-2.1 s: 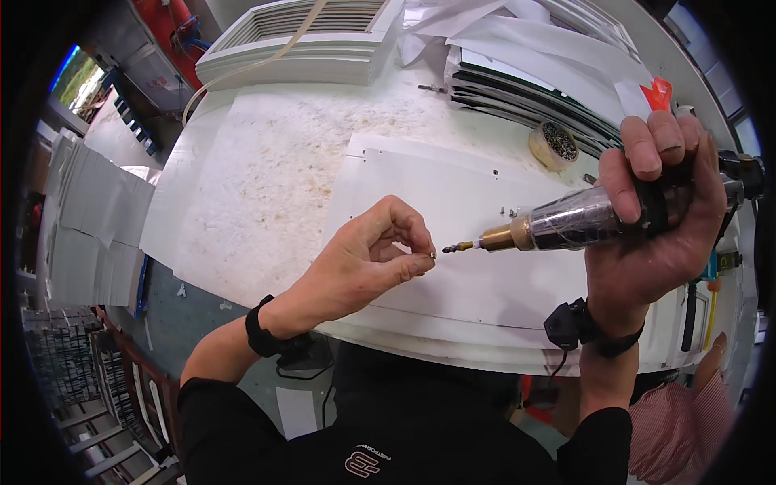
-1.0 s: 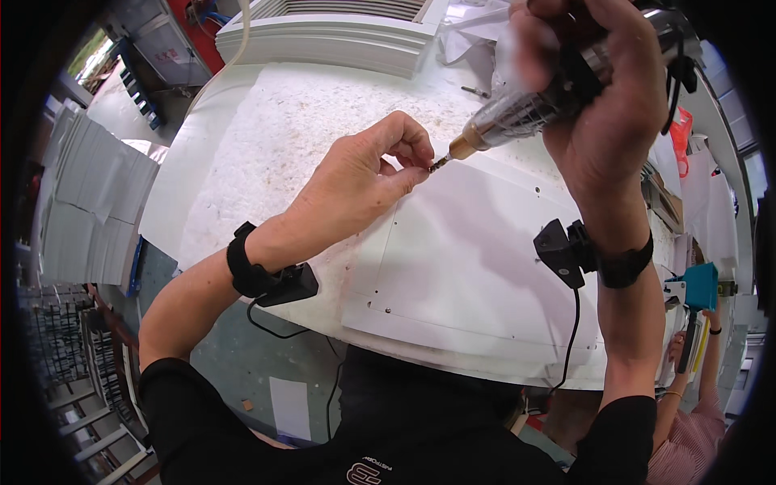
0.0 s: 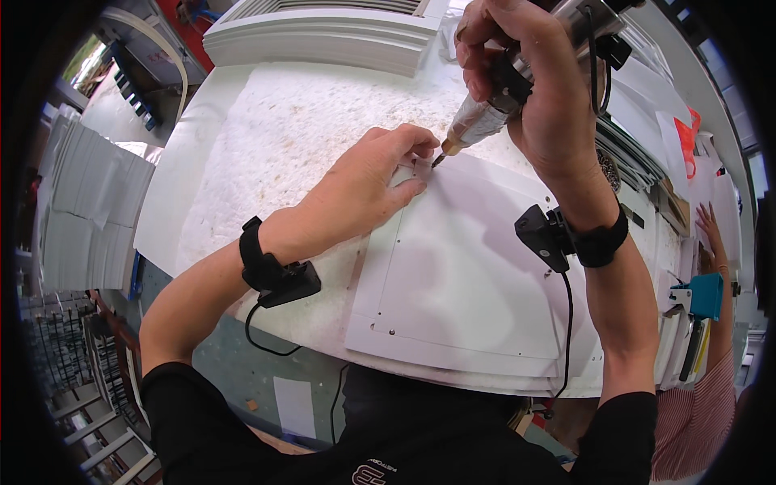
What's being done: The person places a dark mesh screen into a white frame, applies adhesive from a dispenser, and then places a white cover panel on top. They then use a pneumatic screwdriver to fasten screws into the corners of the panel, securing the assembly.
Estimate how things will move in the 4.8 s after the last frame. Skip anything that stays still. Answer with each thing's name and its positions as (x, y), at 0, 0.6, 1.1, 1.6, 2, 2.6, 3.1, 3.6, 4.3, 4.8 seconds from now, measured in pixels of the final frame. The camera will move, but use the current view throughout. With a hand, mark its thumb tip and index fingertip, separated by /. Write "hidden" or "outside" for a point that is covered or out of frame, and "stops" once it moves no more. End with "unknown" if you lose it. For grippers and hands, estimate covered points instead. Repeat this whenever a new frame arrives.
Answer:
pneumatic screwdriver: (509, 82) (503, 81) (491, 84) (586, 97) (699, 260) (689, 288) (669, 316) (626, 280) (578, 305) (551, 313)
small metal screw: hidden hidden hidden hidden (558, 245) hidden hidden hidden (391, 313) (386, 314)
left hand: (420, 185)/(429, 152) (403, 233)/(428, 201) (399, 238)/(425, 206) (410, 233)/(430, 210) (533, 277)/(538, 271) (535, 271)/(541, 267) (443, 282)/(446, 277) (392, 284)/(394, 278) (378, 319)/(381, 305) (379, 319)/(376, 296)
right hand: outside/(492, 19) outside/(471, 30) outside/(451, 35) outside (751, 238)/(734, 218) (737, 274)/(723, 255) (737, 291)/(718, 283) (720, 221)/(691, 218) (725, 232)/(677, 234) (707, 242)/(648, 236)

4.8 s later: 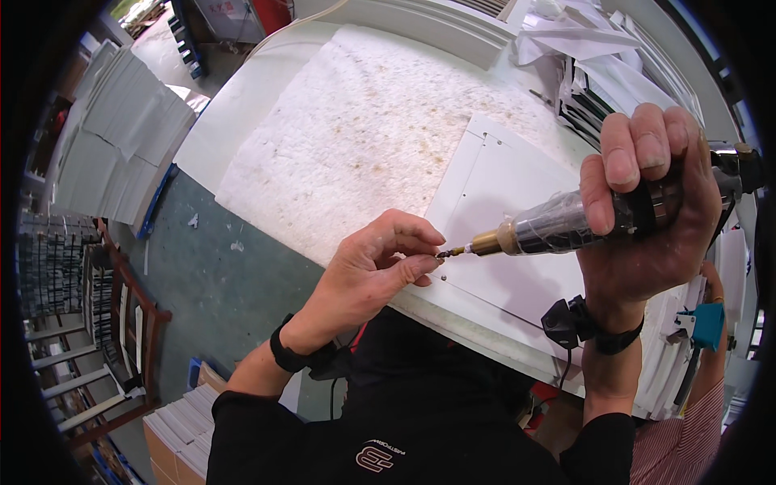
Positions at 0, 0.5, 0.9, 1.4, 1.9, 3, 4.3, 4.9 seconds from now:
pneumatic screwdriver: (618, 211) (602, 205) (568, 204) (556, 201) (558, 209) (697, 306) (675, 280) (585, 143)
small metal screw: hidden hidden hidden hidden hidden hidden (482, 265) (460, 184)
left hand: (431, 260)/(432, 238) (430, 257)/(436, 238) (427, 258)/(437, 239) (419, 289)/(437, 279) (422, 286)/(431, 279) (556, 275)/(559, 265) (496, 279)/(486, 261) (449, 202)/(456, 179)
right hand: (708, 157)/(674, 149) (689, 132)/(645, 128) (598, 129)/(560, 154) (522, 135)/(525, 170) (493, 173)/(477, 174) (740, 290)/(730, 272) (755, 254)/(738, 236) (604, 33)/(571, 62)

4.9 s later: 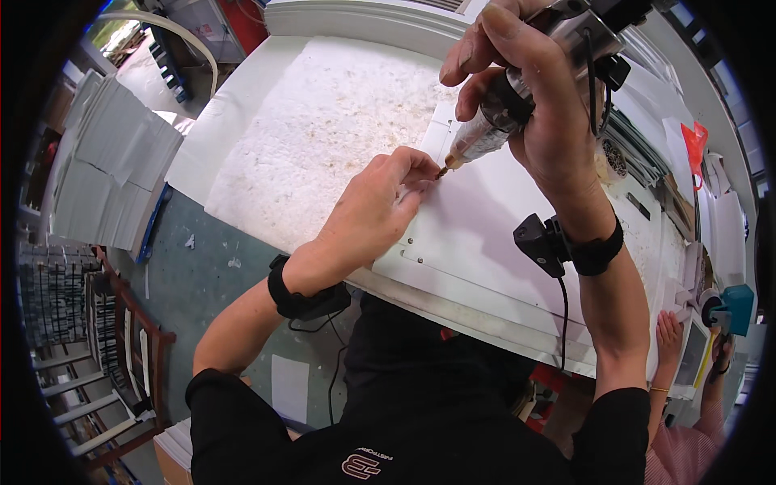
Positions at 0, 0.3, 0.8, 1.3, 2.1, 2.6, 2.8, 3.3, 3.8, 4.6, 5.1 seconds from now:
pneumatic screwdriver: (515, 97) (501, 96) (486, 94) (552, 99) (695, 232) (686, 212) (677, 201) (657, 179) (619, 123) (507, 46) (491, 47)
small metal screw: hidden hidden hidden hidden hidden (478, 220) (477, 224) (477, 222) (465, 191) (453, 142) (448, 134)
left hand: (420, 191)/(424, 168) (417, 191)/(423, 170) (406, 238)/(429, 218) (412, 234)/(428, 221) (545, 207)/(547, 200) (507, 214)/(497, 204) (496, 216)/(488, 203) (484, 214)/(476, 198) (458, 186)/(457, 170) (432, 139)/(443, 125) (427, 190)/(445, 175)
right hand: outside/(489, 25) outside/(473, 25) (444, 37)/(458, 74) (559, 18)/(504, 34) (736, 211)/(716, 190) (745, 187)/(726, 167) (740, 172)/(721, 152) (729, 141)/(704, 118) (680, 58)/(637, 43) outside outside/(469, 11)

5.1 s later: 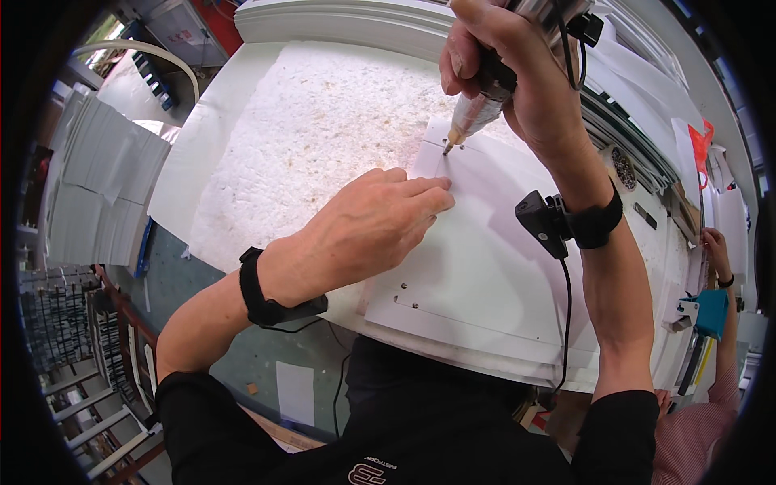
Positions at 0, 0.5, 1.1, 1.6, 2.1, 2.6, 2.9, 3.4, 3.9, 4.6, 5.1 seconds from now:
pneumatic screwdriver: (500, 73) (689, 173) (698, 284) (696, 292) (688, 311) (683, 326) (681, 331) (673, 352) (664, 367) (657, 373) (655, 380)
small metal screw: hidden hidden hidden hidden (510, 267) (506, 299) (511, 300) (520, 306) (518, 311) (540, 333) (537, 334)
left hand: (422, 221)/(442, 204) (453, 224)/(464, 210) (563, 230)/(569, 224) (561, 237)/(564, 229) (550, 281)/(550, 275) (538, 319)/(532, 300) (537, 319)/(533, 302) (533, 325)/(545, 314) (528, 328)/(542, 321) (515, 332)/(539, 320) (508, 346)/(526, 323)

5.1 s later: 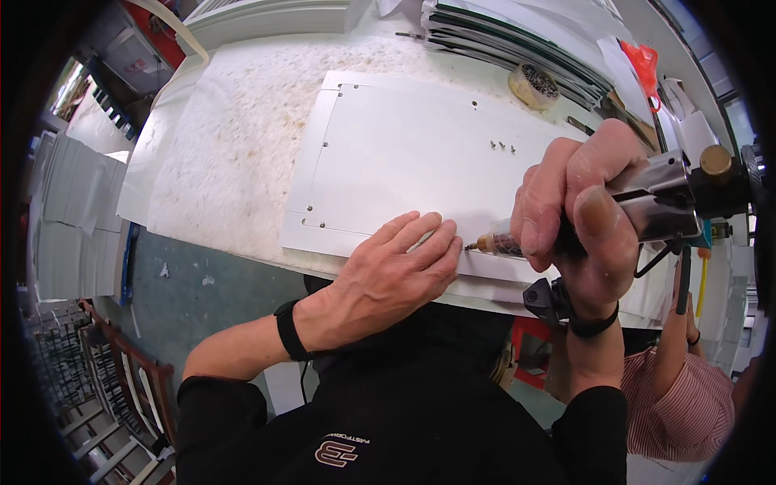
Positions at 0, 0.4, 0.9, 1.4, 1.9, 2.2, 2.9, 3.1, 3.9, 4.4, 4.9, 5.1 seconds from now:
pneumatic screwdriver: (600, 218) (618, 206) (674, 186) (667, 163) (642, 137) (637, 134) (582, 41) (565, 38) (539, 27) (609, 56) (682, 196) (684, 217)
small metal screw: (493, 144) (493, 144) (493, 145) (480, 164) (465, 184) (468, 190) (473, 120) (468, 122) (481, 104) (479, 110) stops
small metal screw: (502, 145) (502, 145) (502, 145) (502, 145) (502, 145) (502, 145) (502, 145) (502, 145) (502, 145) (502, 145) (503, 166) (503, 174)
left hand: (443, 274)/(455, 243) (437, 268)/(452, 243) (479, 148)/(481, 141) (475, 185)/(466, 178) (471, 172)/(463, 163) (474, 174)/(466, 165) (466, 108)/(476, 98) (459, 106)/(468, 100) (434, 129)/(462, 111) (462, 136)/(479, 121) (486, 148)/(489, 142) (496, 173)/(497, 163)
right hand: (594, 192)/(577, 199) (610, 173)/(585, 165) (701, 155)/(679, 154) (716, 143)/(695, 141) (705, 113)/(682, 110) (702, 107)/(678, 103) outside outside/(548, 2) outside/(507, 14) (620, 9)/(590, 22) (716, 181)/(697, 168) (724, 207)/(707, 193)

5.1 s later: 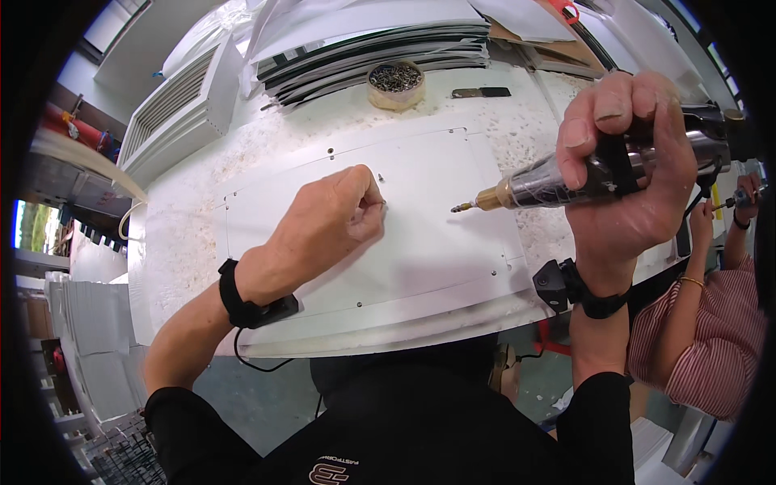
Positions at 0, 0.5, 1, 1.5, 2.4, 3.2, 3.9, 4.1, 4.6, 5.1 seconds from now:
pneumatic screwdriver: (606, 166) (599, 191) (594, 192) (624, 215) (612, 219) (633, 196) (608, 166) (605, 166) (600, 150) (590, 131)
small metal screw: (384, 206) (428, 244) (431, 245) (500, 251) stops
small metal screw: (381, 178) (381, 178) (381, 178) (381, 178) (381, 178) (420, 198) (456, 218) (456, 216) (463, 206) (487, 191)
left hand: (375, 210)/(369, 202) (422, 250)/(408, 237) (422, 249)/(416, 237) (480, 255)/(492, 240) (478, 247)/(493, 232) (375, 185)/(371, 177) (447, 217)/(443, 206) (448, 217)/(444, 206) (455, 209)/(457, 199) (470, 194)/(479, 184)
right hand: (676, 111)/(636, 102) (679, 131)/(641, 126) (677, 132)/(635, 125) (657, 151)/(618, 157) (540, 217)/(567, 203) (679, 151)/(646, 144) (669, 101)/(640, 101) (664, 99)/(634, 99) (673, 101)/(634, 90) (609, 61)/(578, 77)

